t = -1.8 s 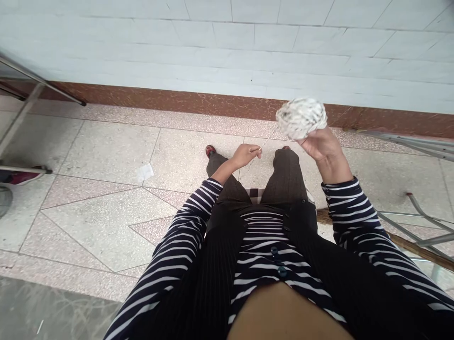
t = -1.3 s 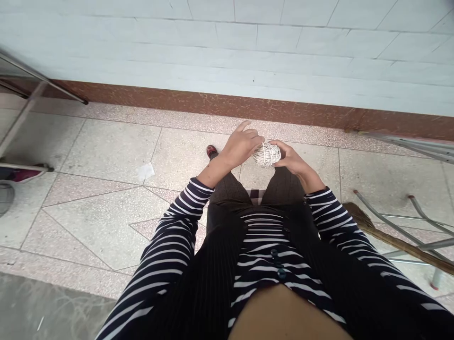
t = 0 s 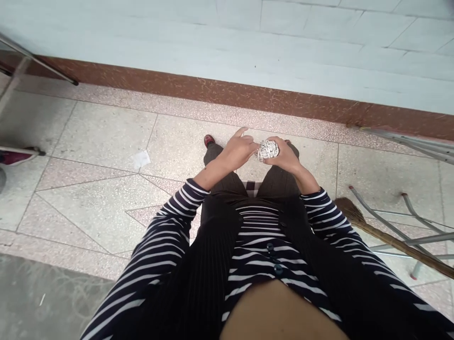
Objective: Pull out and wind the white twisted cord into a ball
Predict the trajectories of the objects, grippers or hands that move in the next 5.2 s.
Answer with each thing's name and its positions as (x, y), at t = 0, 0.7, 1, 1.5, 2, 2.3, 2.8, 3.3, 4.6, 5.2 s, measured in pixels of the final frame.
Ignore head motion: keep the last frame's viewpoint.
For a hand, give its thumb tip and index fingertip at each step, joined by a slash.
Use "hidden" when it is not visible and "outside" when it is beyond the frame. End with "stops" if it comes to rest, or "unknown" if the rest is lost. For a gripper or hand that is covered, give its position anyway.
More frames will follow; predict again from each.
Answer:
ball of white twisted cord: (268, 149) (282, 139) (286, 119) (273, 148) (288, 120) (270, 149) (288, 109) (267, 153) (281, 132) (261, 157)
left hand: (257, 149)/(256, 156) (263, 152)/(262, 161) (263, 165)/(262, 173) (265, 126)/(264, 133) (264, 150)/(258, 161) (260, 142)/(256, 149) (266, 142)/(262, 150) (259, 126)/(258, 132) (254, 134)/(254, 142) (263, 134)/(260, 142)
right hand: (264, 162)/(266, 142) (282, 157)/(280, 121) (275, 133)/(288, 106) (280, 163)/(270, 134) (277, 131)/(290, 110) (269, 157)/(262, 141) (288, 124)/(290, 95) (270, 160)/(264, 143) (273, 149)/(280, 110) (266, 168)/(263, 148)

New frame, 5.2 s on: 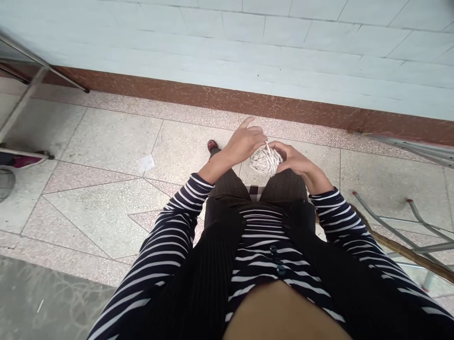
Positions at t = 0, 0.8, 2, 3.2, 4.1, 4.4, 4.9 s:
ball of white twisted cord: (265, 161) (265, 158) (281, 147) (302, 122) (271, 154) (295, 128) (276, 161)
left hand: (267, 139)/(264, 146) (260, 140)/(258, 148) (263, 138)/(262, 147) (269, 155)/(263, 164) (262, 157)/(259, 162) (261, 167)/(255, 176) (264, 134)/(263, 141)
right hand: (270, 172)/(267, 152) (269, 168)/(267, 152) (284, 161)/(281, 133) (292, 130)/(304, 115) (272, 171)/(271, 132) (283, 142)/(296, 118) (279, 177)/(274, 149)

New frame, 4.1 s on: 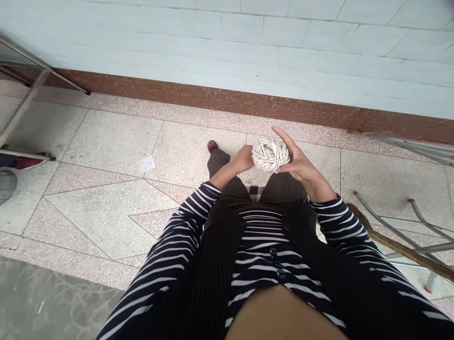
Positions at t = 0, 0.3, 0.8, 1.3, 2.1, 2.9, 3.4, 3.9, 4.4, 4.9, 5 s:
ball of white twisted cord: (270, 154) (294, 128) (276, 162) (295, 123) hidden (302, 120) (274, 157) (294, 126) (274, 159) (294, 127) (289, 137)
left hand: (262, 157)/(259, 162) (261, 167)/(255, 176) (264, 134)/(263, 141) (267, 168)/(263, 177) (266, 167)/(260, 175) (266, 167)/(260, 175) (266, 139)/(265, 146) (264, 168)/(258, 177) (270, 137)/(270, 141) (268, 159)/(262, 168) (267, 155)/(262, 163)
right hand: (271, 171)/(271, 132) (283, 142)/(295, 118) (279, 177)/(274, 149) (283, 137)/(303, 119) unknown

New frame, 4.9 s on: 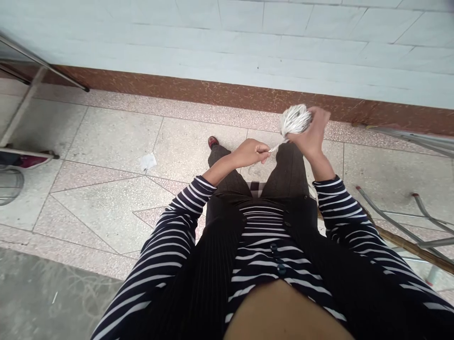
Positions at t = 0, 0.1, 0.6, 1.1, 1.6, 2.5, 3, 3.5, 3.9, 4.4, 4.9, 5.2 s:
ball of white twisted cord: (296, 121) (290, 132) (291, 143) (307, 105) (281, 153) (285, 140) (293, 148) (293, 112) (271, 167) (282, 161) (263, 165) (262, 156)
left hand: (269, 155)/(263, 163) (268, 150)/(262, 159) (265, 140)/(263, 149) (271, 155)/(267, 164) (265, 135)/(263, 141) (258, 154)/(258, 161) (264, 136)/(262, 144) (271, 155)/(268, 163) (263, 154)/(260, 160) (260, 157)/(258, 165) (246, 143)/(246, 154) (250, 145)/(250, 154)
right hand: (284, 135)/(299, 114) (280, 142)/(294, 123) (291, 156)/(290, 126) (284, 125)/(297, 101) (282, 166)/(279, 139) (275, 154)/(283, 130) (296, 159)/(285, 128) (280, 126)/(296, 97) (274, 169)/(265, 156) (285, 157)/(277, 154) (267, 160)/(261, 163) (266, 151)/(265, 153)

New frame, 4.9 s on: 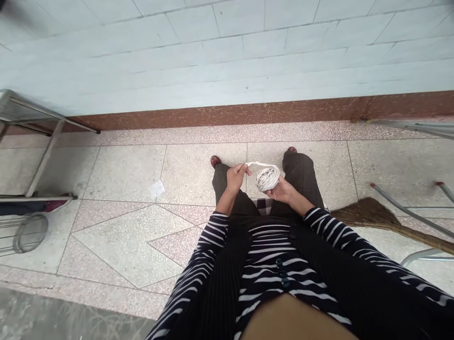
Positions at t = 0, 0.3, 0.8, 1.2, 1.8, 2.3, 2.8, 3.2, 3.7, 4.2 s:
ball of white twisted cord: (267, 178) (266, 169) (264, 130) (259, 128) stops
white cord end, small coil: (245, 167) (248, 171) (252, 180) (262, 176) (277, 169) (273, 166) (264, 171) (269, 171) (264, 174) (272, 170)
left hand: (247, 162)/(249, 173) (251, 165)/(252, 172) (256, 173)/(255, 181) (267, 168)/(265, 175) (285, 157)/(283, 162) (278, 156)/(279, 160) (255, 149)/(257, 149) (253, 153)/(254, 152) (248, 155)/(248, 155) (270, 169)/(271, 161)
right hand: (270, 174)/(265, 177) (268, 164)/(267, 166) (270, 132)/(271, 132) (267, 168)/(271, 165) (276, 174)/(275, 173) (267, 178)/(270, 173) (266, 178)/(267, 180) (273, 175)/(274, 177) (269, 184)/(267, 184) (269, 174)/(265, 169)

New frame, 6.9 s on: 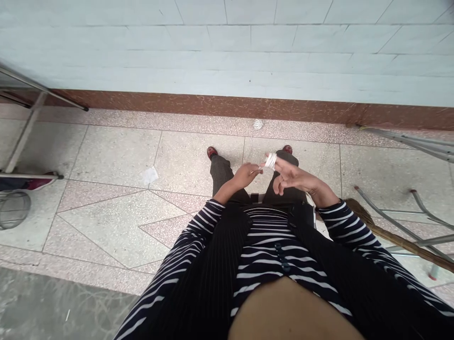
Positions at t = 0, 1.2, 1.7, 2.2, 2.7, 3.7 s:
white cord end, small coil: (270, 161) (275, 155) (275, 162) (267, 182) (260, 188) (274, 163)
right hand: (276, 186)/(262, 156) (271, 184)/(263, 156) (273, 189)/(262, 161) (272, 203)/(257, 186) (265, 207)/(255, 192) (267, 189)/(263, 167)

